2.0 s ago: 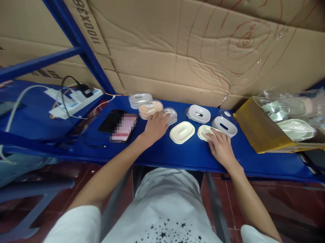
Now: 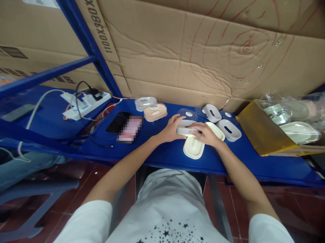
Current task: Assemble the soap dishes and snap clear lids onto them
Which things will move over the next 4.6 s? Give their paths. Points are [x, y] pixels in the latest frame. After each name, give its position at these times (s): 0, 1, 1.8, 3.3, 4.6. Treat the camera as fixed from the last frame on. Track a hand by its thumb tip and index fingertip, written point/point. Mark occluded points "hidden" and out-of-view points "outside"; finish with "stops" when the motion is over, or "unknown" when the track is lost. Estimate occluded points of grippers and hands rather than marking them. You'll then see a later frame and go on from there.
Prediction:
peach soap dish body: [155, 112] [187, 123] [194, 112] [215, 111] [207, 108]
gray soap dish body: [187, 128] [210, 114] stops
gray soap dish body: [146, 103] [146, 103] [146, 103] [167, 111] [182, 107]
cream soap dish base: hidden hidden [186, 125] [186, 125] [163, 149]
clear lid with sticker: [154, 109] [187, 120] hidden [215, 137] [215, 137]
clear lid with sticker: [145, 101] [145, 101] [145, 101] [167, 109] hidden
left hand: [186, 139]/[186, 118] [183, 130]/[184, 113] [175, 115]/[174, 104] [168, 116]/[168, 115] [160, 157]/[163, 152]
right hand: [190, 132]/[187, 129] [197, 122]/[191, 118] [198, 121]/[198, 117] [204, 118]/[207, 109] [224, 147]/[216, 134]

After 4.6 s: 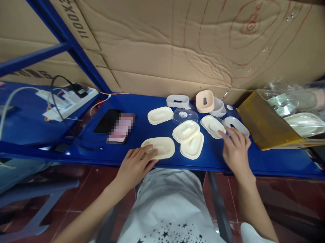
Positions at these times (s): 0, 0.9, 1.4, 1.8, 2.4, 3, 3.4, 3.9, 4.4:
peach soap dish body: [205, 101] [202, 104] [161, 155] [164, 152] [167, 150] [167, 150] [166, 151] [166, 150] [161, 140]
cream soap dish base: [192, 146] [192, 146] [192, 146] [192, 146] [192, 146] [192, 146] [192, 146] [196, 141] [200, 140]
cream soap dish base: [158, 148] [166, 157] hidden hidden hidden hidden hidden hidden hidden
clear lid with sticker: [185, 117] [185, 117] [185, 117] [185, 117] [185, 117] [185, 117] [166, 148] [164, 149] [160, 137]
left hand: [155, 158]/[158, 152] [159, 169]/[163, 162] [158, 162]/[155, 139] [159, 166]/[163, 147] [162, 162]/[164, 148] [162, 162]/[158, 139] [161, 163]/[161, 144] [159, 161]/[160, 145] [158, 151]/[157, 138]
right hand: [223, 143]/[215, 130] [205, 112]/[202, 110] [186, 162]/[175, 159] [176, 165]/[171, 151] [180, 164]/[172, 155] [182, 129]/[182, 116] [174, 162]/[168, 148] [194, 148]/[193, 131] [204, 152]/[200, 141]

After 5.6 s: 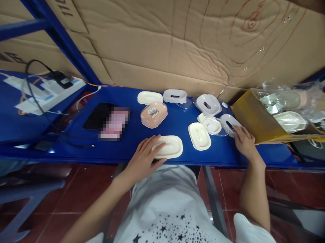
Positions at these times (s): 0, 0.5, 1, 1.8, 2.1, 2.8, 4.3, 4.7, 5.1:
gray soap dish body: [230, 126] [185, 137] [166, 148] [166, 146] [167, 143] [165, 143] [154, 127] stops
gray soap dish body: [209, 105] [209, 105] [209, 105] [209, 105] [209, 105] [209, 105] [207, 105] [186, 134] [171, 147]
cream soap dish base: [200, 136] [200, 136] [200, 136] [200, 136] [200, 136] [200, 136] [177, 147] [171, 147] hidden
clear lid with sticker: [217, 129] [217, 129] [217, 129] [170, 145] [167, 147] [165, 142] [153, 123] stops
left hand: [165, 158]/[166, 144] [161, 158]/[160, 137] [160, 160]/[164, 145] [158, 157]/[156, 138] [159, 157]/[159, 139] [160, 156]/[156, 135] [167, 157]/[172, 151] [163, 156]/[168, 142] [167, 160]/[169, 147]
right hand: [233, 133]/[231, 126] [198, 153]/[191, 146] [182, 159]/[172, 153] [184, 136]/[179, 129] [178, 146]/[176, 134] [173, 153]/[160, 141] [207, 114]/[208, 107] [198, 145]/[191, 138] [187, 154]/[175, 151]

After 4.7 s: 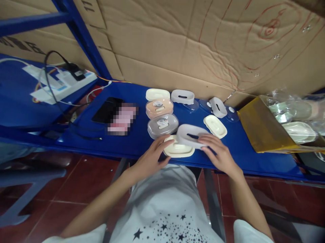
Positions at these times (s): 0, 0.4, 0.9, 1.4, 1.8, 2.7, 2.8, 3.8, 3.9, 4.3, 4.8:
gray soap dish body: [193, 136] [176, 146] [180, 148] [179, 147] [180, 147] stops
clear lid with sticker: [231, 113] [231, 113] [231, 113] [231, 113] [231, 113] [232, 116] [235, 119] [177, 144] stops
left hand: [168, 155]/[175, 141] [172, 160]/[175, 147] [172, 161]/[179, 151] [171, 160]/[177, 155] [172, 159]/[177, 153] [169, 155]/[173, 151] [169, 156]/[172, 150] [170, 156]/[173, 139] stops
right hand: [203, 148]/[198, 140] [193, 155]/[181, 151] [186, 161]/[182, 154] [184, 161]/[180, 154] [192, 156]/[188, 148] [227, 120]/[236, 118] [236, 121]/[239, 119] [186, 157]/[182, 143] [186, 156]/[182, 141] stops

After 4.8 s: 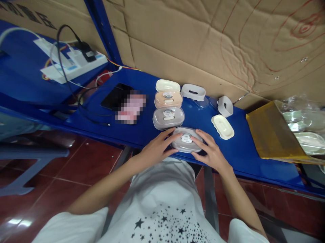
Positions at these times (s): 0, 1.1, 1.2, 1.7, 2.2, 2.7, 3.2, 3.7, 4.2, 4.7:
gray soap dish body: [225, 106] [225, 106] [235, 106] [206, 141] [186, 144] [189, 144] [186, 145] [179, 146] [186, 145] [191, 141]
gray soap dish body: [186, 140] [198, 112] stops
cream soap dish base: [223, 127] [185, 146] [185, 146] [184, 147] hidden hidden hidden hidden hidden hidden
clear lid with sticker: [186, 138] [198, 109] stops
clear lid with sticker: [214, 103] [214, 103] [214, 103] [214, 103] [214, 103] [223, 120] [188, 144] [181, 144] [188, 143] [194, 139]
clear lid with sticker: [201, 102] [201, 102] [201, 102] [201, 102] [201, 102] [201, 102] [201, 102] [201, 102] [201, 102] [219, 122]
left hand: [176, 150]/[182, 135] [179, 160]/[185, 150] [180, 160]/[185, 151] [176, 153]/[182, 135] [177, 154]/[182, 144] [177, 153]/[182, 143] [177, 153]/[179, 130] [177, 154]/[180, 130] [175, 152]/[182, 137] [180, 150]/[184, 135]
right hand: [193, 152]/[190, 138] [214, 140]/[211, 130] [223, 121]/[224, 112] [214, 158]/[213, 148] [197, 159]/[192, 148] [215, 123]/[223, 113] [186, 160]/[181, 140] [180, 155]/[174, 139] [216, 118]/[206, 109] [219, 132]/[219, 123]

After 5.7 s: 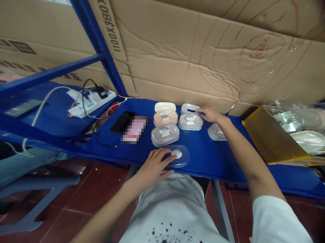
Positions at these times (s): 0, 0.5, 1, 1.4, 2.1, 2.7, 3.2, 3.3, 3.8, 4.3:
gray soap dish body: [191, 110] [204, 134] [200, 147] [200, 147] [200, 147] [201, 154] [197, 159] [200, 160] [201, 157] [198, 158]
cream soap dish base: [165, 107] [165, 107] [165, 107] [165, 105] [195, 170] [197, 167] hidden hidden hidden hidden
clear lid with sticker: [176, 156] [177, 155] [175, 156] [174, 157] [173, 150] [171, 147] [168, 148] [168, 148] [201, 153] [198, 156]
left hand: [171, 168]/[177, 157] [172, 166]/[175, 153] [168, 167]/[174, 155] [168, 169]/[173, 156] [177, 169]/[184, 159] [187, 168]/[187, 158] [178, 159]/[178, 147] [174, 158]/[177, 148] [200, 167]/[207, 155] [194, 169]/[203, 155]
right hand: [198, 116]/[193, 113] [216, 147]/[210, 139] [185, 111]/[178, 110] [175, 110]/[173, 109] [208, 192]/[205, 189] [213, 168]/[208, 157] [204, 174]/[201, 163] [205, 175]/[202, 164] [210, 169]/[222, 150] [204, 172]/[205, 156]

